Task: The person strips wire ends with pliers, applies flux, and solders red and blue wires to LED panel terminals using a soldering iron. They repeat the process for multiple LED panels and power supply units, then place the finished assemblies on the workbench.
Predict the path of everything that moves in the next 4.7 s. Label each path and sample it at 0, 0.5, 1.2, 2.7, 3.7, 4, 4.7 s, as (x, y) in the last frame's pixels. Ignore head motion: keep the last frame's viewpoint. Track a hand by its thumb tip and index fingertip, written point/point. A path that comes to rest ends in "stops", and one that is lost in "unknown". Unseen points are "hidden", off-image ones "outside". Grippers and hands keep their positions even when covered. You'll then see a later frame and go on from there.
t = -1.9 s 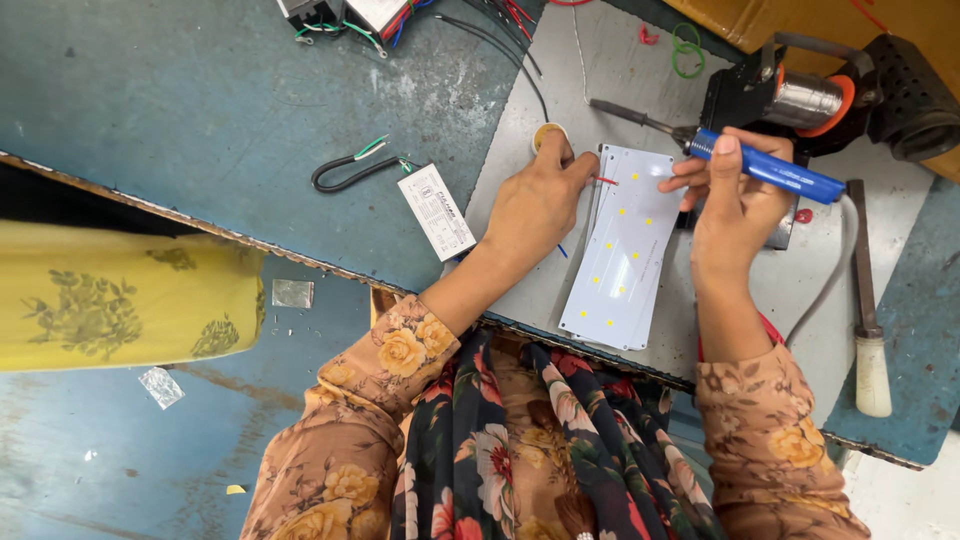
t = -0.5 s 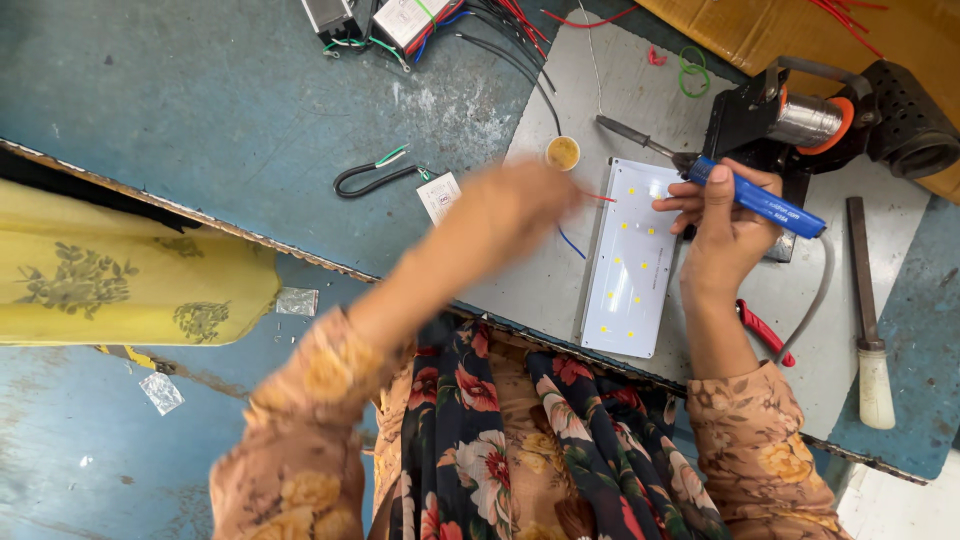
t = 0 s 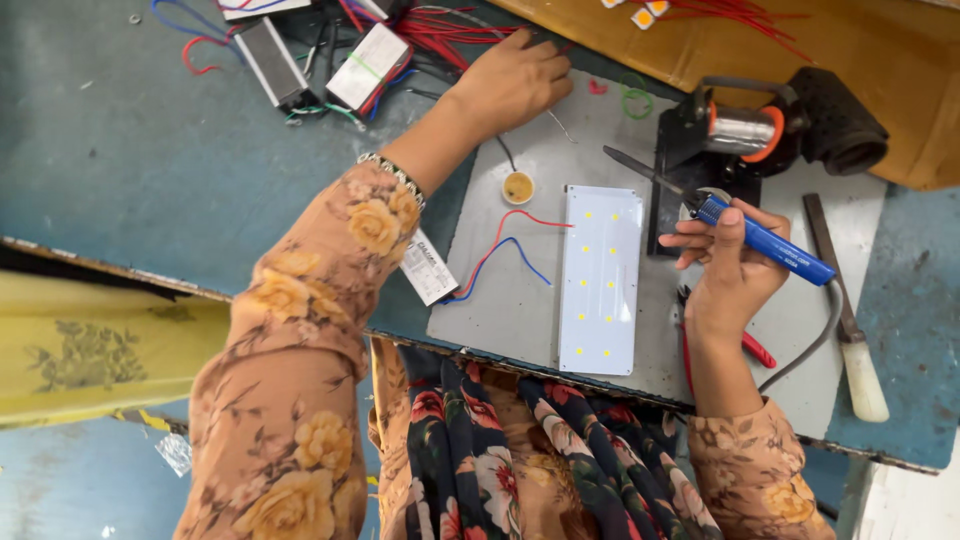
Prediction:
blue soldering iron: (727, 218) (727, 216) (727, 210) (729, 204) (761, 261) (726, 266) (650, 285)
length of silver solder wire: (552, 117) (531, 102) (527, 91) (523, 87) (519, 119) stops
left hand: (552, 92)/(552, 90) (560, 117)/(564, 109) (558, 114)/(564, 107) (558, 113)/(563, 104) (536, 240)/(531, 226) (527, 229)/(525, 218) (517, 232)/(522, 220)
right hand: (735, 211)/(735, 209) (736, 208)/(735, 207) (739, 200)/(731, 201) (752, 194)/(733, 197) (800, 272)/(769, 265) (747, 273)/(745, 265) (636, 296)/(655, 275)

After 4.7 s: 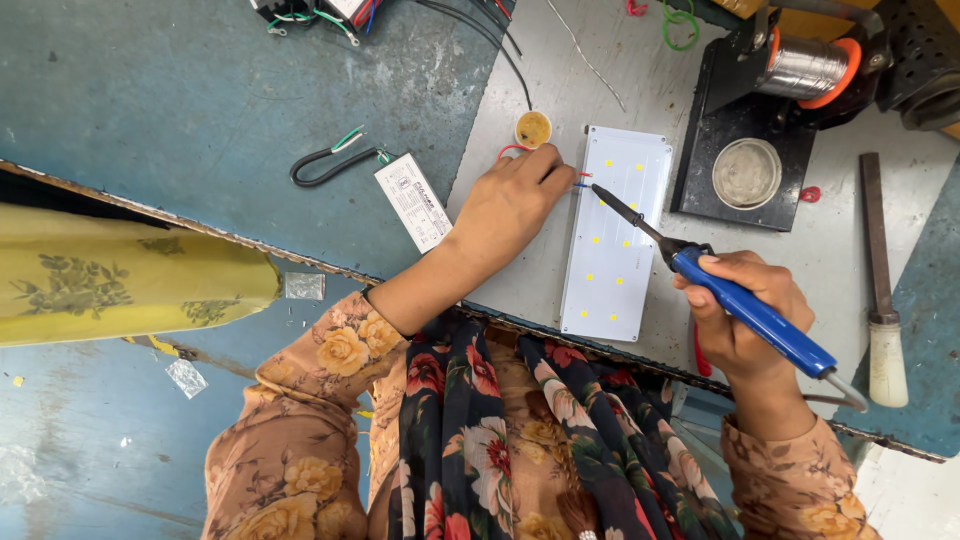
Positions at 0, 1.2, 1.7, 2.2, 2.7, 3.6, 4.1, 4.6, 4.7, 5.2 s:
blue soldering iron: (708, 276) (705, 254) (683, 264) (682, 274) (669, 276) (774, 209) (751, 174) (761, 176) (788, 185) (717, 271)
right hand: (688, 287)/(715, 265) (677, 266)/(710, 246) (653, 271)/(680, 247) (653, 282)/(677, 260) (639, 285)/(663, 265) (769, 213)/(784, 198) (752, 167)/(758, 168) (779, 172)/(778, 175) (812, 185)/(804, 186) (710, 282)/(735, 256)

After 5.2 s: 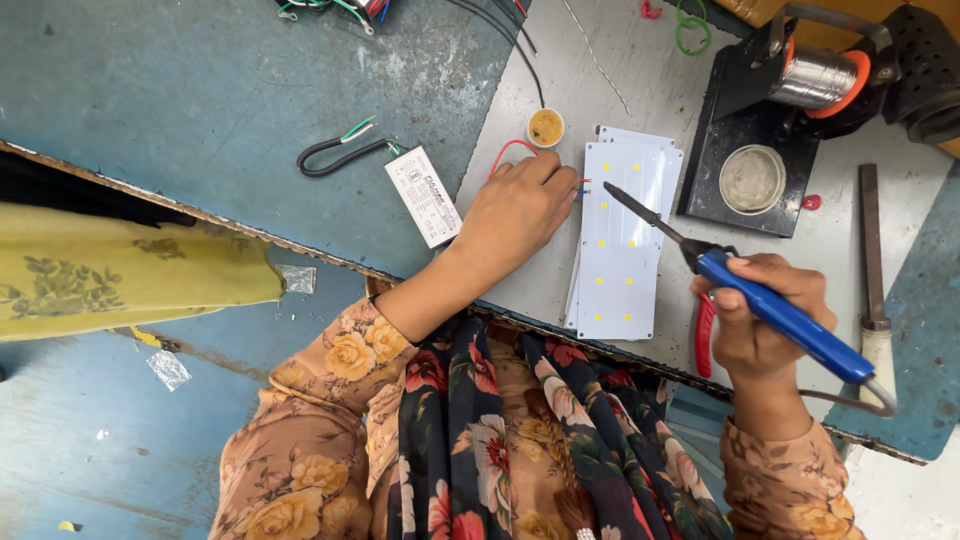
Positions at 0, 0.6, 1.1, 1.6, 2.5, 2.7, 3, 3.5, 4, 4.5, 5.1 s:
blue soldering iron: (729, 276) (703, 275) (685, 283) (674, 278) (668, 281) (660, 275) (661, 267) (677, 267) (669, 264) (661, 263) (680, 260)
right hand: (723, 286)/(747, 261) (687, 287)/(714, 263) (658, 295)/(689, 270) (648, 293)/(673, 272) (640, 293)/(665, 274) (636, 282)/(653, 267) (636, 276)/(656, 259) (649, 275)/(673, 257) (640, 273)/(664, 251) (632, 265)/(653, 251) (656, 257)/(683, 248)

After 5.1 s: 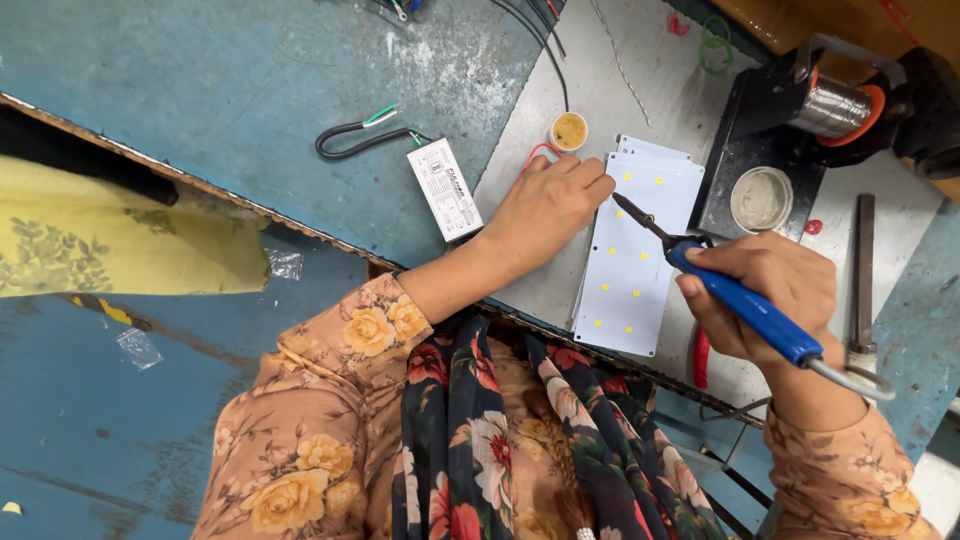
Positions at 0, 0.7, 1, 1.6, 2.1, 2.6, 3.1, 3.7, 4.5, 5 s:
blue soldering iron: (705, 270) (688, 264) (694, 266) (781, 275) (661, 275) (877, 282) (669, 264) (752, 265) (825, 290) (798, 296)
white LED panel: (631, 252) (631, 252) (631, 252) (631, 252) (602, 250) (590, 253) (567, 247) stops
white LED panel: hidden hidden hidden hidden (670, 222) (670, 222) (654, 242) (648, 255) stops
left hand: (587, 204)/(597, 196) (591, 202)/(598, 196) (592, 202)/(599, 196) (595, 198)/(595, 190) (554, 206)/(548, 192) (529, 223)/(523, 214) (511, 246)/(511, 236) (548, 175)/(544, 126) (623, 48)/(596, 7) (515, 220)/(515, 214)
right hand: (682, 266)/(708, 259) (664, 263)/(684, 251) (671, 264)/(691, 256) (807, 307)/(811, 284) (688, 306)/(689, 275) (871, 354)/(882, 314) (678, 312)/(689, 277) (770, 319)/(767, 283) (841, 357)/(837, 322) (862, 358)/(835, 302)

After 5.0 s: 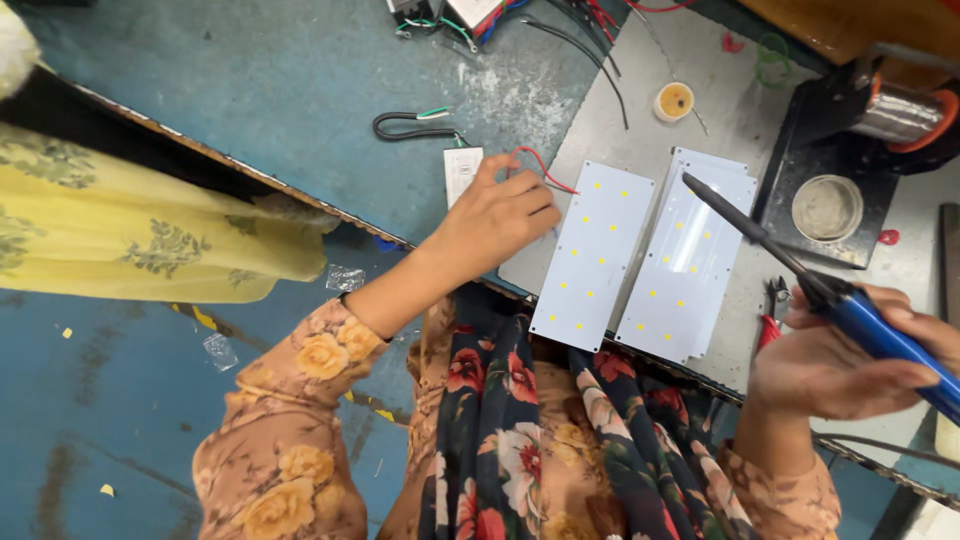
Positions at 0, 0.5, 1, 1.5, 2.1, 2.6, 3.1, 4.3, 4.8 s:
blue soldering iron: (847, 307) (794, 299) (726, 293) (694, 287) (692, 283) (680, 280) (663, 285) (784, 317) outside
white power supply with loose wires: (463, 180) (463, 180) (463, 180) (463, 180) (463, 180) (463, 180) (463, 180) (463, 180) (439, 222)
left hand: (548, 229)/(548, 223) (559, 217)/(567, 201) (557, 223)/(552, 217) (557, 228)/(552, 218) (562, 222)/(560, 219) (560, 224)/(561, 219) (556, 225)/(560, 219) (554, 225)/(559, 219) (456, 277)/(480, 206)
right hand: (920, 375)/(892, 315) (851, 338)/(844, 297) (746, 324)/(754, 282) (694, 314)/(702, 287) (691, 310)/(706, 286) (683, 305)/(702, 278) (654, 308)/(675, 290) (820, 351)/(826, 330) outside

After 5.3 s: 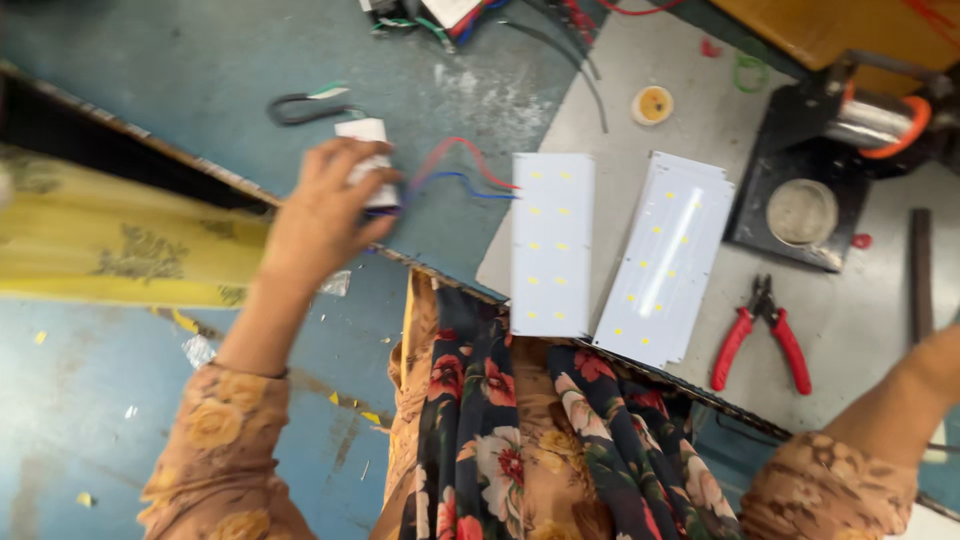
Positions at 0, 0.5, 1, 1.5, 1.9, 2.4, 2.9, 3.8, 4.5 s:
white LED panel: (550, 245) (393, 136) (382, 146) stops
white LED panel: (660, 262) (660, 262) (648, 243) (538, 209) (537, 232) stops
white power supply with loose wires: (367, 162) (250, 31) (243, 51) stops
white power supply with bundled wires: (454, 10) (454, 10) (454, 10) (454, 10) (454, 10) outside (466, 19) (581, 336) (608, 307)
green rubber band: hidden hidden hidden hidden outside (454, 8) (468, 18) (581, 320) (591, 317)
left hand: (386, 221)/(395, 179) (353, 119)/(335, 60) (583, 336)/(628, 290) (488, 282)/(503, 263) (496, 265)/(499, 234) (457, 47)/outside (446, 25)/(449, 15) (569, 310)/(562, 301) (577, 354)/(557, 318)
right hand: outside/(952, 299) outside/(946, 248) outside/(928, 257) (951, 289)/(925, 260) (941, 284)/(914, 261) (934, 262)/(909, 253) (649, 278)/(658, 242) (619, 298)/(604, 246) (633, 272)/(615, 241)

